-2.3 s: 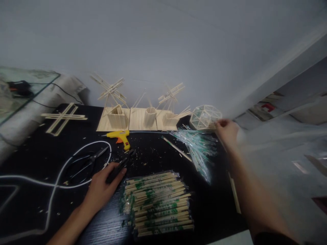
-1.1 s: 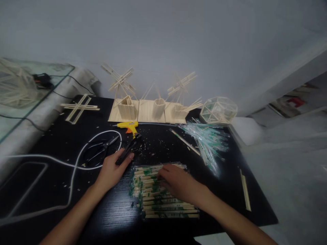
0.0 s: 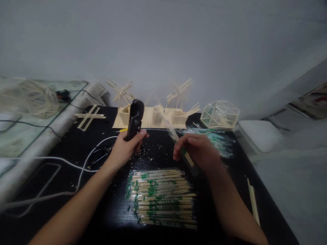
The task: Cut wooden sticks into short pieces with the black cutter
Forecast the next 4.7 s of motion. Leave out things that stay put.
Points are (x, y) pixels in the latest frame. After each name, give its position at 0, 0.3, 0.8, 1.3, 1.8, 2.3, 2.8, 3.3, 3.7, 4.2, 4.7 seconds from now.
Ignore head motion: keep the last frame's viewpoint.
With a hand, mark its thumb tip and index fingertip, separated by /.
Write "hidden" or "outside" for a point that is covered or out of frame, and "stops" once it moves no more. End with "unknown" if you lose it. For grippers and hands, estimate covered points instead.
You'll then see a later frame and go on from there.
black cutter: (135, 120) (126, 114) (107, 108) (118, 113) (115, 112) (119, 114) (124, 118) (126, 117) (128, 117) (137, 122) (123, 115)
clear and green plastic wrapper: (179, 143) (155, 140) (147, 138) (153, 141) (152, 139) (153, 139) (153, 141) (153, 141) (153, 141) (154, 144) (148, 139)
wooden chopstick: (179, 143) (157, 142) (150, 141) (156, 142) (156, 142) (156, 142) (156, 143) (156, 144) (156, 144) (158, 149) (155, 148)
wooden chopstick: (180, 144) (158, 142) (151, 141) (156, 143) (157, 143) (157, 143) (157, 144) (156, 144) (156, 145) (159, 149) (156, 148)
left hand: (146, 131)/(146, 138) (139, 125)/(139, 129) (126, 122)/(129, 126) (137, 127)/(134, 128) (136, 126)/(132, 127) (140, 129)/(136, 131) (143, 131)/(140, 134) (143, 131)/(140, 135) (144, 131)/(140, 135) (151, 136)/(148, 142) (140, 128)/(136, 133)
right hand: (184, 140)/(178, 151) (162, 156)/(161, 159) (160, 150)/(157, 147) (161, 148)/(158, 149) (162, 147)/(159, 149) (160, 147)/(159, 154) (157, 147)/(158, 154) (157, 148)/(156, 153) (156, 148)/(155, 152) (153, 147)/(154, 151) (151, 150)/(154, 156)

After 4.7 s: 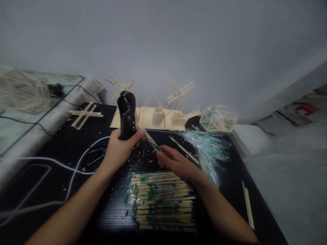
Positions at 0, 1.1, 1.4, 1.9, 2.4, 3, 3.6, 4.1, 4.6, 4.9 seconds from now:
black cutter: (127, 115) (66, 101) (137, 123) (148, 128) (132, 115) (133, 116) (132, 116) (131, 115) (132, 116) (142, 123)
clear and green plastic wrapper: (152, 142) (136, 126) (158, 144) (203, 161) (203, 153) hidden hidden hidden hidden hidden
wooden chopstick: (159, 150) (196, 122) (172, 143) (191, 147) (187, 142) (157, 160) (153, 154) (155, 154) (190, 146) (185, 159)
wooden chopstick: (160, 151) (196, 124) (168, 141) (190, 150) (185, 144) (152, 167) (151, 158) (160, 156) stops
left hand: (145, 130)/(140, 134) (113, 111)/(107, 118) (153, 135)/(150, 138) (161, 142)/(160, 142) (145, 130)/(144, 134) (144, 129)/(143, 135) (145, 130)/(143, 135) (143, 129)/(143, 133) (143, 128)/(142, 132) (147, 132)/(144, 138)
right hand: (155, 152)/(157, 159) (187, 129)/(181, 133) (163, 153)/(163, 154) (189, 150)/(191, 154) (185, 141)/(183, 139) (164, 163)/(165, 167) (160, 158)/(161, 161) (164, 155)/(164, 158) (184, 135)/(176, 134) (183, 134)/(180, 142)

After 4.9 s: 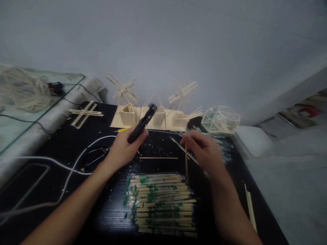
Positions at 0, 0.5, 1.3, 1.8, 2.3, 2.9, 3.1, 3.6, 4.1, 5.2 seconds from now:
black cutter: (143, 123) (156, 134) (161, 140) (161, 140) (161, 140) (160, 140) (160, 140) (155, 134) (155, 139) (162, 137)
wooden chopstick: (186, 161) (176, 141) (175, 145) (174, 143) (174, 143) (173, 142) (173, 142) (176, 145) (183, 158) (183, 158)
left hand: (148, 132)/(145, 139) (154, 140)/(152, 141) (153, 149)/(153, 146) (150, 149)/(150, 150) (149, 149)/(149, 149) (151, 148)/(149, 150) (151, 147)/(149, 150) (149, 142)/(146, 145) (151, 146)/(146, 147) (158, 145)/(152, 138)
right hand: (185, 135)/(182, 144) (173, 139)/(167, 132) (171, 139)/(172, 142) (171, 139)/(172, 144) (169, 139)/(171, 145) (169, 138)/(171, 144) (169, 138)/(171, 145) (170, 138)/(170, 143) (173, 135)/(169, 138) (172, 137)/(169, 145)

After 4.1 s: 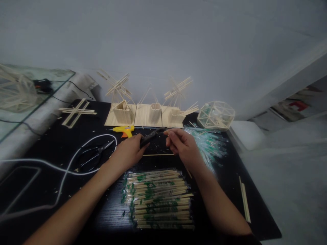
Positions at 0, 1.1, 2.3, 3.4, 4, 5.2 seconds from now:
black cutter: (151, 137) (158, 134) (155, 134) (127, 119) (120, 118) (148, 139)
wooden chopstick: (179, 154) (179, 154) (180, 156) (152, 125) (139, 133) (153, 156)
thin wooden stick: hidden hidden hidden (190, 112) (211, 109) (155, 156)
left hand: (147, 143)/(143, 145) (154, 142)/(148, 135) (156, 141)/(147, 144) (134, 126)/(132, 127) (129, 125)/(128, 126) (153, 147)/(151, 146)
right hand: (168, 132)/(164, 134) (168, 133)/(165, 141) (166, 133)/(163, 138) (184, 120)/(183, 117) (210, 104)/(209, 101) (151, 153)/(148, 152)

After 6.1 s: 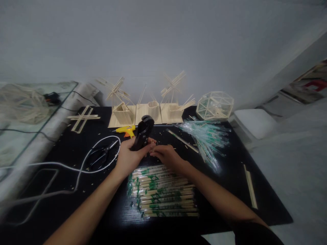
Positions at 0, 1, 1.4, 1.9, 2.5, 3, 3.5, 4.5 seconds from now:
black cutter: (143, 133) (136, 140) (140, 144) (142, 145) (142, 147) (138, 144) (142, 147) (145, 148)
wooden chopstick: (153, 148) (153, 150) (153, 149) (153, 149) (153, 150) (155, 151) (163, 150) (155, 150)
thin wooden stick: (154, 148) (155, 151) (154, 150) (154, 151) (153, 152) (157, 153) (183, 143) (173, 144)
left hand: (154, 144)/(153, 142) (134, 149)/(135, 139) (125, 151)/(130, 135) (125, 153)/(133, 137) (119, 155)/(129, 148) (120, 154)/(125, 142) (143, 150)/(140, 149) (139, 154)/(139, 158)
right hand: (151, 154)/(152, 159) (150, 149)/(147, 150) (151, 149)/(148, 149) (152, 149)/(147, 148) (152, 149)/(151, 153) (152, 149)/(151, 150) (169, 144)/(168, 142) (153, 149)/(153, 153)

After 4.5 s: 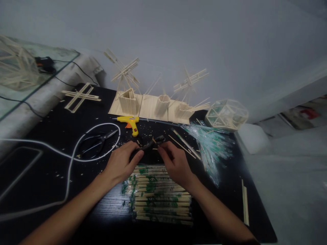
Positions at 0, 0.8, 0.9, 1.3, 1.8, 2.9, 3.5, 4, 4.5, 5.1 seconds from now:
black cutter: (148, 145) (148, 146) (148, 146) (148, 146) (148, 148) (149, 166) (151, 164) (152, 162) (148, 150) (149, 151)
wooden chopstick: (161, 150) (161, 150) (161, 150) (162, 150) (162, 151) (172, 181) (171, 179) (173, 177) (164, 152) (162, 153)
left hand: (142, 151)/(139, 155) (144, 152)/(141, 156) (143, 152)/(141, 156) (144, 153)/(139, 158) (142, 154)/(141, 153) (147, 171)/(150, 155) (134, 165)/(151, 153) (138, 165)/(142, 160) (146, 155)/(141, 157) (145, 156)/(143, 152)
right hand: (159, 149)/(158, 153) (161, 149)/(159, 154) (161, 149)/(158, 152) (162, 150)/(158, 152) (162, 151)/(160, 160) (159, 163)/(163, 170) (158, 160)/(165, 170) (167, 143)/(152, 153) (160, 150)/(161, 151) (159, 152)/(161, 154)

